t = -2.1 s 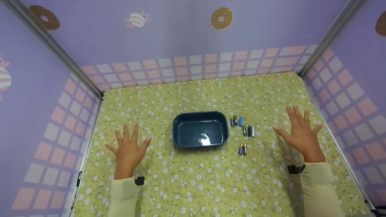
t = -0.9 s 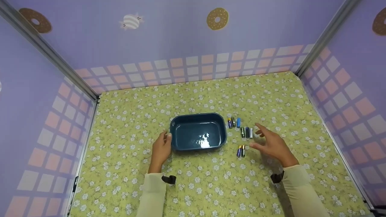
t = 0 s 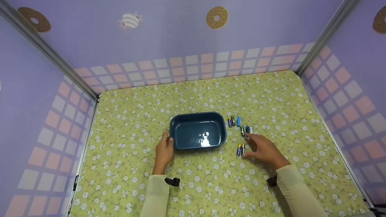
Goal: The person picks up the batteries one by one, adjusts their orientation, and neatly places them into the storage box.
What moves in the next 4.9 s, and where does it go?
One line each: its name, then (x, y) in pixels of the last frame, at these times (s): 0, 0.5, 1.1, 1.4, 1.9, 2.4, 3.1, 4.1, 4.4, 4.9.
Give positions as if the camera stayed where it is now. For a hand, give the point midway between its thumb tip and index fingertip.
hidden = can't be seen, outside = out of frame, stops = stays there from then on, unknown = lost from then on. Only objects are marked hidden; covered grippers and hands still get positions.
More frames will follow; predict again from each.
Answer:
black battery with copper top: (243, 150) (243, 150) (243, 150) (243, 149) (244, 149) (245, 146) (240, 140) (224, 127) (213, 125) (198, 122)
right hand: (242, 142) (240, 146) (239, 149) (239, 149) (240, 148) (241, 147) (236, 140) (219, 126) (210, 125) (195, 121)

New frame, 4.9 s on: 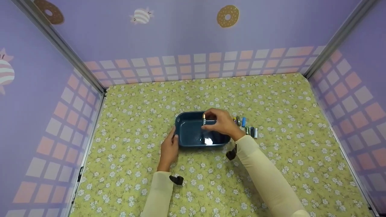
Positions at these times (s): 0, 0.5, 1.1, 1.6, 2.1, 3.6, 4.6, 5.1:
black battery with copper top: (204, 120) (191, 119) (183, 120) (182, 126) (183, 128) (183, 131) stops
right hand: (201, 120) (187, 118) (180, 120) (179, 126) (180, 128) (193, 114) (237, 121) (242, 131)

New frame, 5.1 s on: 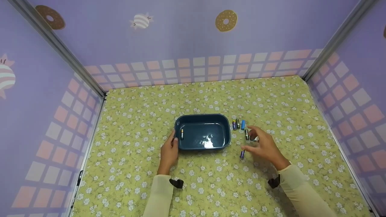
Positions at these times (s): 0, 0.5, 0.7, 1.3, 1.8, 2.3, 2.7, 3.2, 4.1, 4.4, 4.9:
blue battery with yellow top: (242, 154) (242, 154) (242, 154) (242, 154) (243, 153) (242, 152) (238, 148) (232, 137) (206, 124) (199, 122) (189, 122)
right hand: (241, 134) (240, 143) (239, 145) (238, 149) (238, 152) (238, 150) (234, 146) (228, 136) (203, 123) (196, 120) (185, 120)

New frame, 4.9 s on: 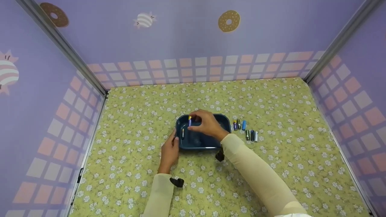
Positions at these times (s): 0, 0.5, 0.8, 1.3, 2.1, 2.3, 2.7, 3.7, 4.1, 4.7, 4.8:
blue battery with yellow top: (190, 122) (186, 124) (186, 127) (185, 131) stops
right hand: (186, 119) (183, 122) (183, 125) (182, 129) (182, 131) (183, 131) (182, 131) (201, 114) (229, 110) (251, 121) (252, 123)

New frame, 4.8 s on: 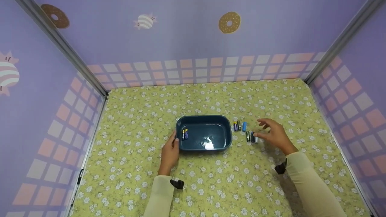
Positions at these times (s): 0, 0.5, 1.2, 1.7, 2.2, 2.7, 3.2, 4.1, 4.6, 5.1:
silver-white battery: (256, 138) (256, 138) (256, 138) (256, 138) (256, 138) (258, 137) (259, 136) (253, 130) (246, 124) (236, 120)
right hand: (253, 125) (254, 132) (253, 135) (252, 136) (252, 136) (254, 135) (254, 134) (249, 127) (241, 122) (231, 117)

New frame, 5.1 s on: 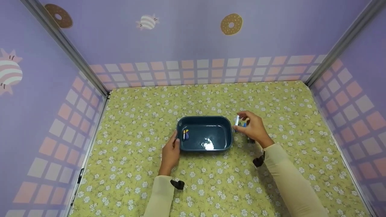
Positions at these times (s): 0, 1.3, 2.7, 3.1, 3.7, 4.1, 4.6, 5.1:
silver-white battery: (237, 121) (199, 123) (190, 130) (191, 133) stops
right hand: (232, 118) (195, 122) (186, 129) (186, 131) (186, 132) (186, 133) (187, 131) (201, 119)

